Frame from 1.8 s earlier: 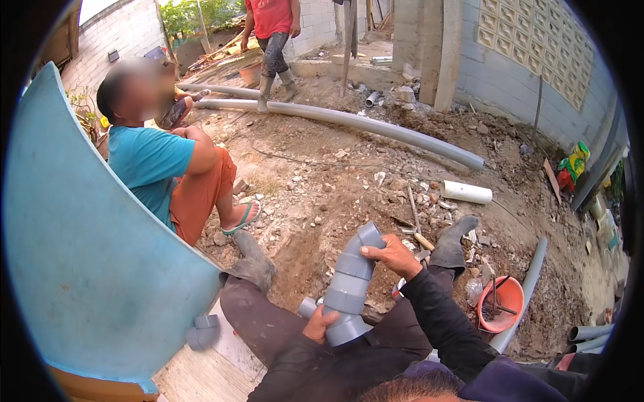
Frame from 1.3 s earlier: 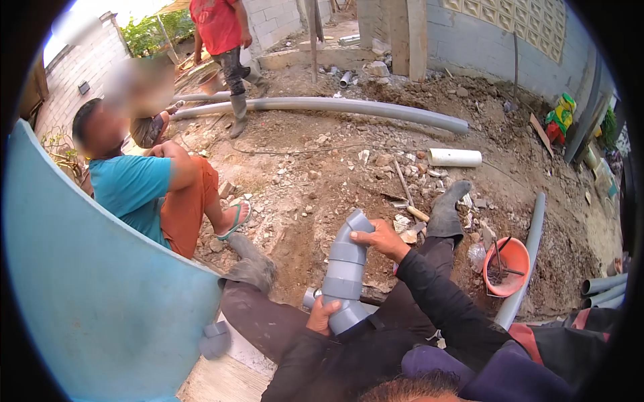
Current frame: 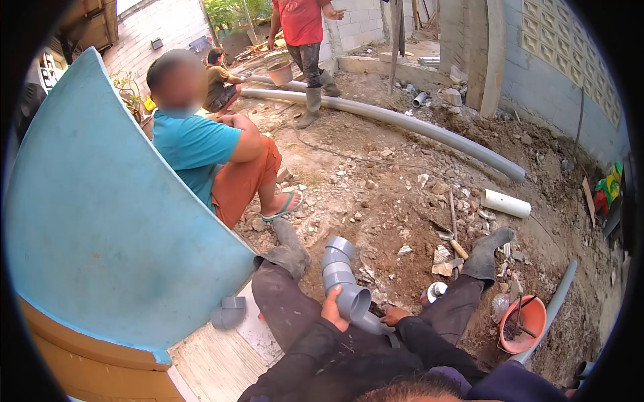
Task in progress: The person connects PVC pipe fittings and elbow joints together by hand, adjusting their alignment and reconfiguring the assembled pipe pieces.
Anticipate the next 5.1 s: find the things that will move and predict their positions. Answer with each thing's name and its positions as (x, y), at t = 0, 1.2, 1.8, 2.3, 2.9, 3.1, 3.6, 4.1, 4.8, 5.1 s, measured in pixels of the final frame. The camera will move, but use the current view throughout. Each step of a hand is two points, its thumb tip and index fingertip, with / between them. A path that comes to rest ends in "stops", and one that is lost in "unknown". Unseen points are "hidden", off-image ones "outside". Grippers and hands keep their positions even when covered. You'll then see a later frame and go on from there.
grey PVC elbow with short pipe stub: (348, 294) (348, 295) (348, 295) (350, 295) (351, 294) (347, 292) (294, 262) (290, 262) stops
grey PVC elbow fitting: (337, 255) (335, 257) (337, 254) (337, 255) (340, 255) (336, 248) (282, 194) (273, 197) stops
left hand: (338, 286)/(347, 286) (338, 286)/(347, 286) (338, 286)/(348, 287) (339, 287)/(349, 287) (342, 287)/(349, 287) (334, 287)/(347, 282) (277, 271)/(297, 253) (269, 273)/(292, 253) stops
right hand: (380, 319)/(383, 314) (378, 322)/(379, 318) (379, 322)/(380, 318) (378, 322)/(378, 319) (380, 323)/(377, 320) (379, 314)/(378, 304) (367, 317)/(365, 300) (372, 332)/(369, 316) stops

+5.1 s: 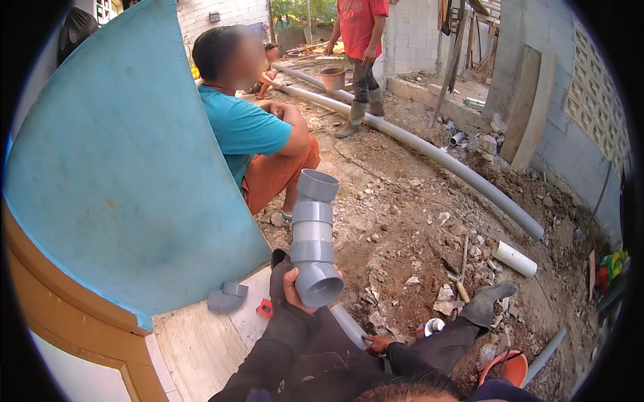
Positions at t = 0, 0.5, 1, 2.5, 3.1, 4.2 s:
grey PVC elbow with short pipe stub: (315, 264) (315, 264) (315, 264) (317, 262) (349, 276) (347, 273)
grey PVC elbow fitting: (315, 197) (316, 197) (318, 197) (321, 197) (369, 221) (365, 223)
left hand: (293, 269)/(322, 256) (292, 268)/(324, 256) (293, 267)/(324, 256) (296, 266)/(326, 253) (348, 280)/(348, 270) (344, 278)/(347, 270)

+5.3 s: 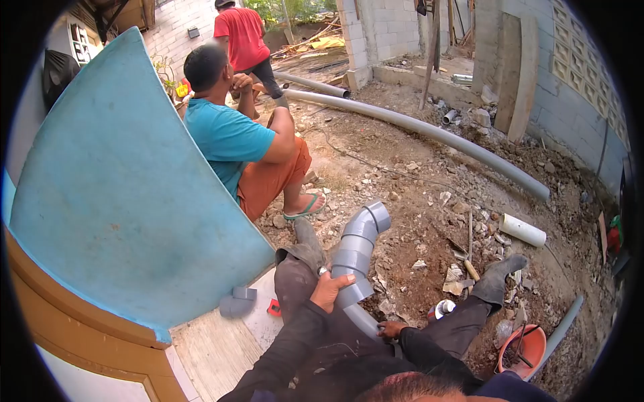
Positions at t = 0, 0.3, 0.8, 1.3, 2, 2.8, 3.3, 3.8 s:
grey PVC elbow with short pipe stub: (351, 272) (362, 289) (359, 288) (361, 289) (361, 287) (341, 252) stops
grey PVC elbow fitting: (367, 223) (376, 246) (370, 245) (372, 246) (371, 246) (340, 211) stops
left hand: (352, 275)/(349, 266) (360, 290)/(363, 288) (356, 286)/(362, 286) (358, 287)/(363, 288) (357, 280)/(363, 282) (332, 246)/(341, 248) stops
right hand: (374, 334)/(378, 326) (375, 335)/(379, 325) (374, 333)/(377, 323) (375, 332)/(378, 321) (377, 324)/(377, 316) (364, 329)/(365, 315) (364, 331)/(363, 316) (377, 292)/(386, 266)

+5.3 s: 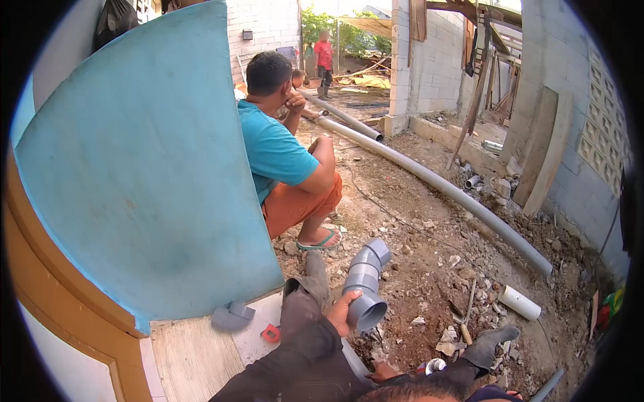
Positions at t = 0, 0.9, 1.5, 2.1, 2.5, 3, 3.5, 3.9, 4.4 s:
right hand: (365, 374)/(372, 361) (362, 381)/(367, 372) (363, 381)/(367, 373) (363, 381)/(367, 373) (363, 381)/(369, 373) (362, 380)/(367, 372) (363, 380)/(367, 374) (364, 377)/(369, 367) (371, 357)/(370, 350)

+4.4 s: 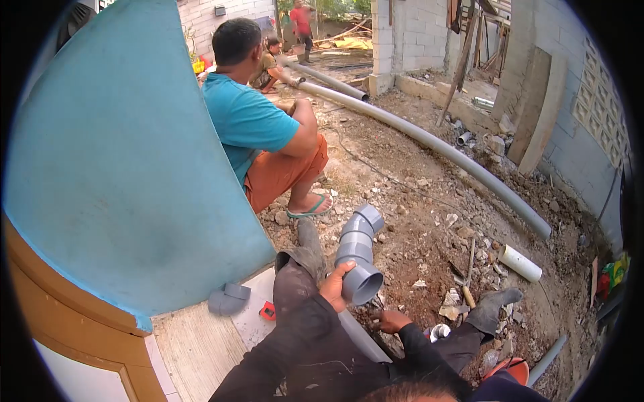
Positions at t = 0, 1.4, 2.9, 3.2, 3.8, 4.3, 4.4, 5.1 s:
grey PVC elbow with short pipe stub: (357, 272) (363, 275) (379, 285) (381, 288) (384, 285) (381, 290) (379, 295) (380, 281)
grey PVC elbow fitting: (362, 223) (371, 224) (412, 233) (414, 236) (422, 235) (426, 243) (425, 250) (477, 240)
left hand: (351, 260)/(360, 261) (358, 266)/(365, 268) (374, 295)/(380, 277) (379, 294)/(382, 274) (384, 297)/(385, 266) (382, 297)/(380, 264) (379, 303)/(377, 271) (374, 292)/(379, 274)
right hand: (373, 328)/(372, 320) (364, 352)/(366, 343) (424, 228)/(420, 227) (420, 228)/(421, 228) (428, 237)/(426, 230) (434, 242)/(435, 239) (434, 248)/(434, 246) (486, 233)/(485, 232)

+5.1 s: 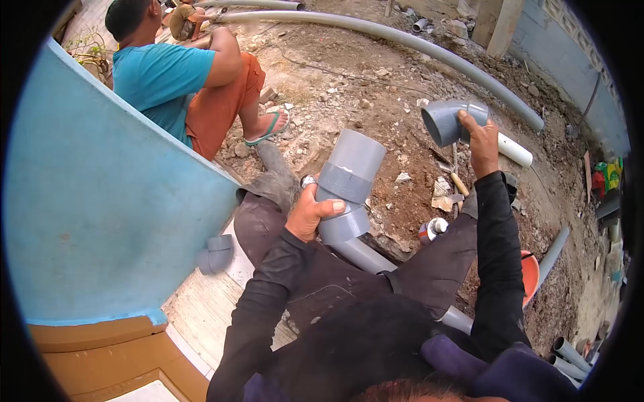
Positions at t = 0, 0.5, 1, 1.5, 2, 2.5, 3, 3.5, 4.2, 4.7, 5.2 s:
grey PVC elbow with short pipe stub: (345, 189) (336, 162) (329, 171) (329, 160) (327, 152) (322, 141) (318, 140) (319, 138) (325, 141) (313, 132) (301, 136)
grey PVC elbow fitting: (453, 121) (430, 174) (411, 202) stops
left hand: (339, 205)/(343, 180) (331, 169)/(328, 162) (325, 172)/(324, 174) (330, 166)/(327, 166) (327, 159)/(327, 157) (320, 150)/(327, 144) (315, 150)/(324, 141) (324, 153)/(322, 140) (342, 163)/(277, 131) (335, 160)/(300, 129) (316, 156)/(312, 133)
right hand: (463, 111)/(461, 111) (432, 171)/(435, 170) (422, 191)/(436, 186) (433, 226)/(452, 205) (418, 235)/(432, 213) (424, 228)/(431, 218) stops

